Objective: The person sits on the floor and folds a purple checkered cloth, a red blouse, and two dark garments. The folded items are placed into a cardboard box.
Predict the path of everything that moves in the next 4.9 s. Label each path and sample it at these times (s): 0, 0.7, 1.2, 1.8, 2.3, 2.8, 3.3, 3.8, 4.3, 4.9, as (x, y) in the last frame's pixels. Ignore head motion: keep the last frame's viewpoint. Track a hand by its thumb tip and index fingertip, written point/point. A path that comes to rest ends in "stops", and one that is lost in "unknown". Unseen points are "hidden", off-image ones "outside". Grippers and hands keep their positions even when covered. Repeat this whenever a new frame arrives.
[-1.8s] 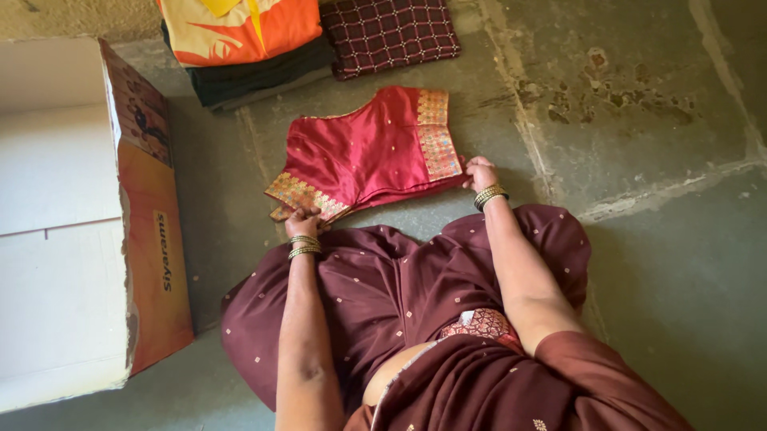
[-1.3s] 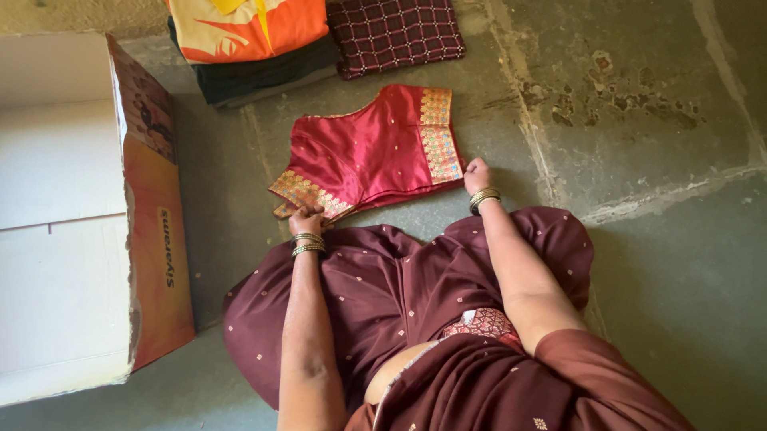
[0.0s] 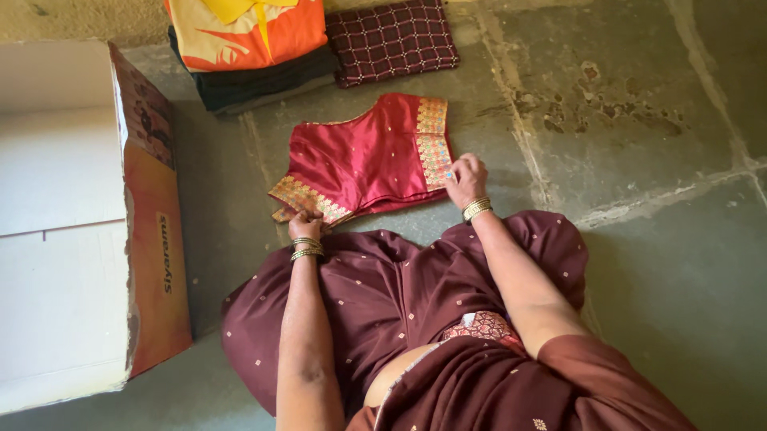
red blouse with gold trim: (368, 158) (372, 160) (372, 162) (371, 163) (372, 166) (368, 169) (367, 170) (373, 167) (367, 174) (376, 176)
left hand: (319, 217)/(320, 212) (319, 216)/(321, 212) (319, 213)/(296, 210) (315, 219)/(309, 212) (313, 221)/(308, 215) (313, 218)/(307, 211) (312, 215)/(312, 213) (305, 215)/(292, 222) (324, 200)/(344, 211) (316, 197)/(347, 200)
right hand: (450, 175)/(453, 172) (445, 187)/(437, 180) (432, 186)/(430, 179) (416, 198)/(417, 171) (400, 232)/(375, 201) (397, 233)/(371, 203) (375, 216)/(350, 187) (384, 189)/(361, 170) (378, 208)/(357, 190) (353, 208)/(348, 182)

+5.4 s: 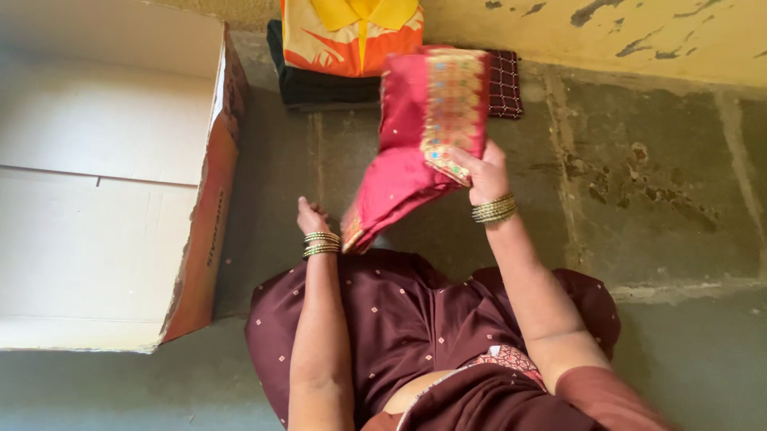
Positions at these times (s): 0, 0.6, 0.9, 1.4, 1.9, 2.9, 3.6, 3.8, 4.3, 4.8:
red blouse with gold trim: (417, 141) (427, 195) (429, 194) (424, 202) (426, 206) (429, 204) stops
left hand: (299, 197)/(317, 206) (365, 208)/(352, 217) (381, 224)/(370, 231) (372, 237)/(363, 234) (367, 227)/(361, 232) (365, 224)/(364, 224) stops
right hand: (453, 153)/(457, 136) (472, 208)/(473, 202) (473, 210)/(475, 204) (455, 208)/(465, 180) (400, 189)/(412, 163) (417, 141)/(424, 149) (396, 170)/(414, 145) (392, 167)/(415, 143) (391, 166)/(413, 144) (367, 180)/(375, 160)

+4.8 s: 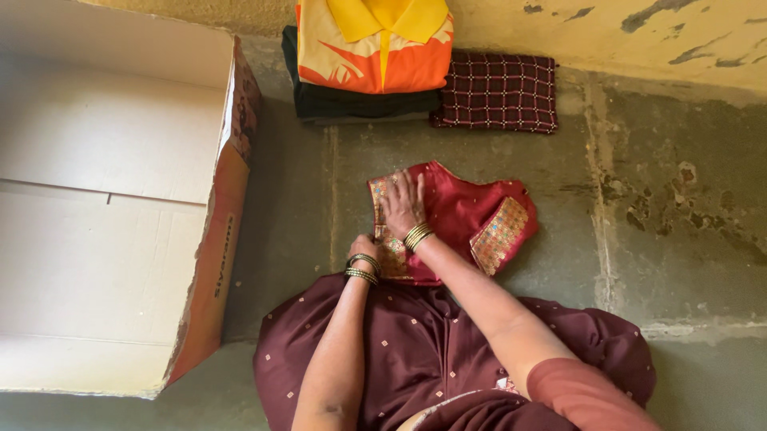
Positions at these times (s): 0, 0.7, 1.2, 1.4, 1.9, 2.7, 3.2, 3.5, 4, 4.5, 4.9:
red blouse with gold trim: (448, 221) (448, 224) (448, 224) (447, 224) (448, 224) (447, 228) (448, 227) (447, 225) (420, 224) (432, 226) (437, 226)
left hand: (378, 241)/(375, 240) (397, 237)/(396, 209) (406, 245)/(390, 210) (403, 244)/(390, 209) (405, 247)/(390, 210) (405, 251)/(394, 211) (412, 256)/(417, 223) (412, 251)/(424, 226) (402, 218)/(406, 215) (399, 213)/(420, 223) (417, 225)/(441, 233)
right hand: (381, 198)/(389, 177) (412, 207)/(432, 181) (426, 221)/(460, 197) (417, 209)/(446, 180) (398, 183)/(428, 158) (501, 230)/(520, 225) (510, 229)/(518, 216) (510, 222)/(524, 210) (426, 242)/(424, 236) (477, 237)/(483, 228) (480, 241)/(488, 223)

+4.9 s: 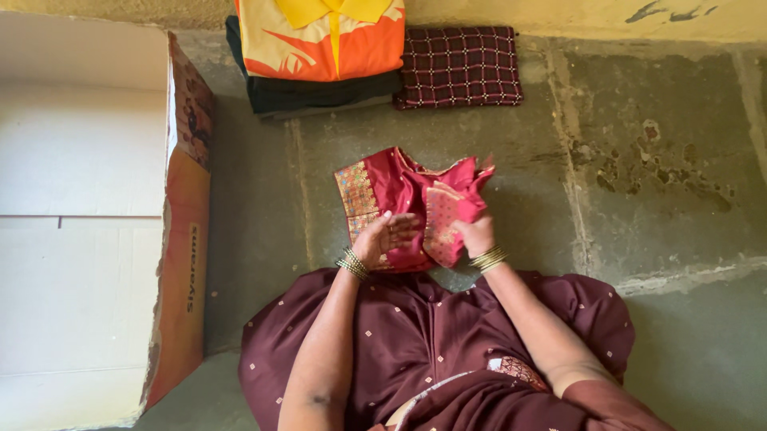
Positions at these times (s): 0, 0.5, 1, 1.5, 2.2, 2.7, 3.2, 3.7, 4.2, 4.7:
red blouse with gold trim: (409, 210) (391, 212) (396, 206) (399, 205) (392, 202) stops
left hand: (387, 211)/(413, 216) (376, 215)/(378, 214) (381, 218)/(383, 200) (375, 223)/(375, 215) (370, 214)/(371, 213) (365, 214)/(372, 217) (364, 212)/(353, 206) (357, 207)/(347, 188) (357, 201)/(354, 188) (364, 212)/(354, 196)
right hand: (454, 219)/(459, 201) (388, 265)/(375, 242) (382, 281)/(367, 263) (389, 264)/(401, 258) (410, 223)/(407, 208) (378, 202)/(388, 170) (384, 205)/(395, 183) (374, 221)/(374, 193) (411, 204)/(417, 181) (385, 204)/(389, 171)

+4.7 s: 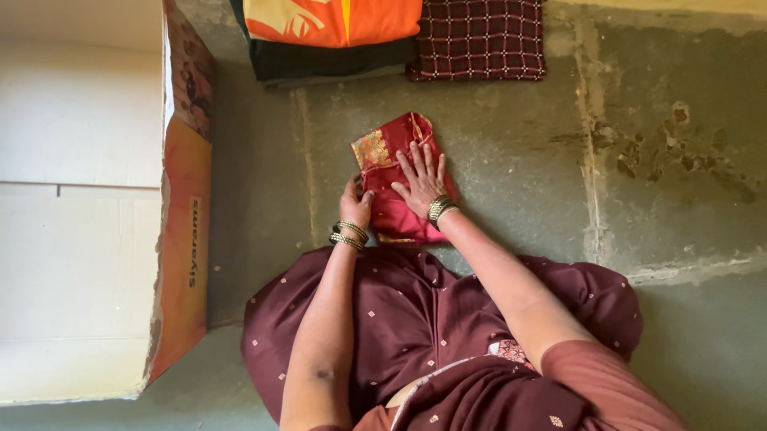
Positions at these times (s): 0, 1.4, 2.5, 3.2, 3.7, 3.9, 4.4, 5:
red blouse with gold trim: (405, 180) (475, 90) (477, 21) (482, 17) stops
left hand: (371, 190)/(361, 174) (359, 175)/(360, 185) (356, 180)/(362, 187) (355, 183)/(361, 188) (357, 177)/(364, 184) (358, 177)/(366, 183) (373, 194)/(373, 195) (376, 226)/(369, 226)
right hand: (393, 184)/(398, 149) (500, 96)/(502, 81) (515, 34)/(519, 42) (446, 31)/(473, 9) (456, 115)/(475, 93) (441, 199)/(448, 167) (450, 224)/(444, 190) (456, 252)/(450, 227)

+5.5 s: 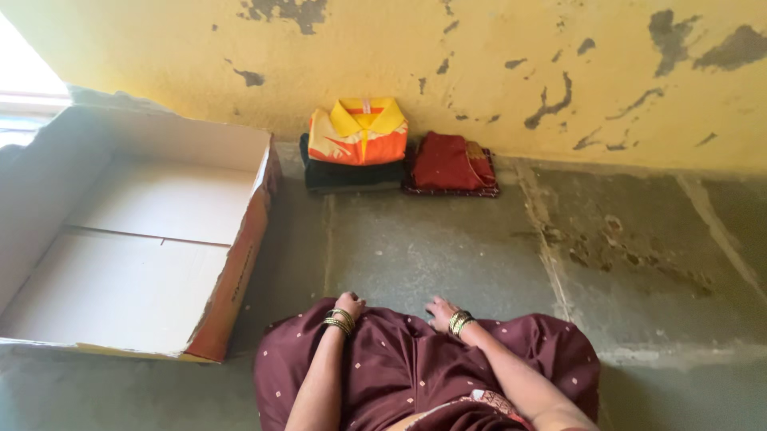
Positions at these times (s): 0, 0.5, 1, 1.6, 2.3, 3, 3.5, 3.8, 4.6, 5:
yellow and orange polo shirt: (358, 133) (358, 133) (358, 133) (358, 133) (352, 121) (372, 239) stops
left hand: (368, 297)/(360, 298) (376, 283)/(370, 283) (373, 261)/(373, 265) (376, 264)/(375, 268) (375, 262)/(374, 267) (325, 247)/(342, 248) (349, 254)/(338, 239) (343, 265)/(333, 258) (334, 255)/(326, 256) (334, 254)/(325, 253)
right hand: (427, 321)/(422, 306) (417, 301)/(419, 293) (386, 169)/(387, 169) (369, 140)/(370, 141) (356, 126)/(360, 128) (386, 249)/(386, 243) (406, 228)/(410, 220) (410, 240)/(414, 228) (385, 137)/(395, 142) (383, 130)/(395, 140)

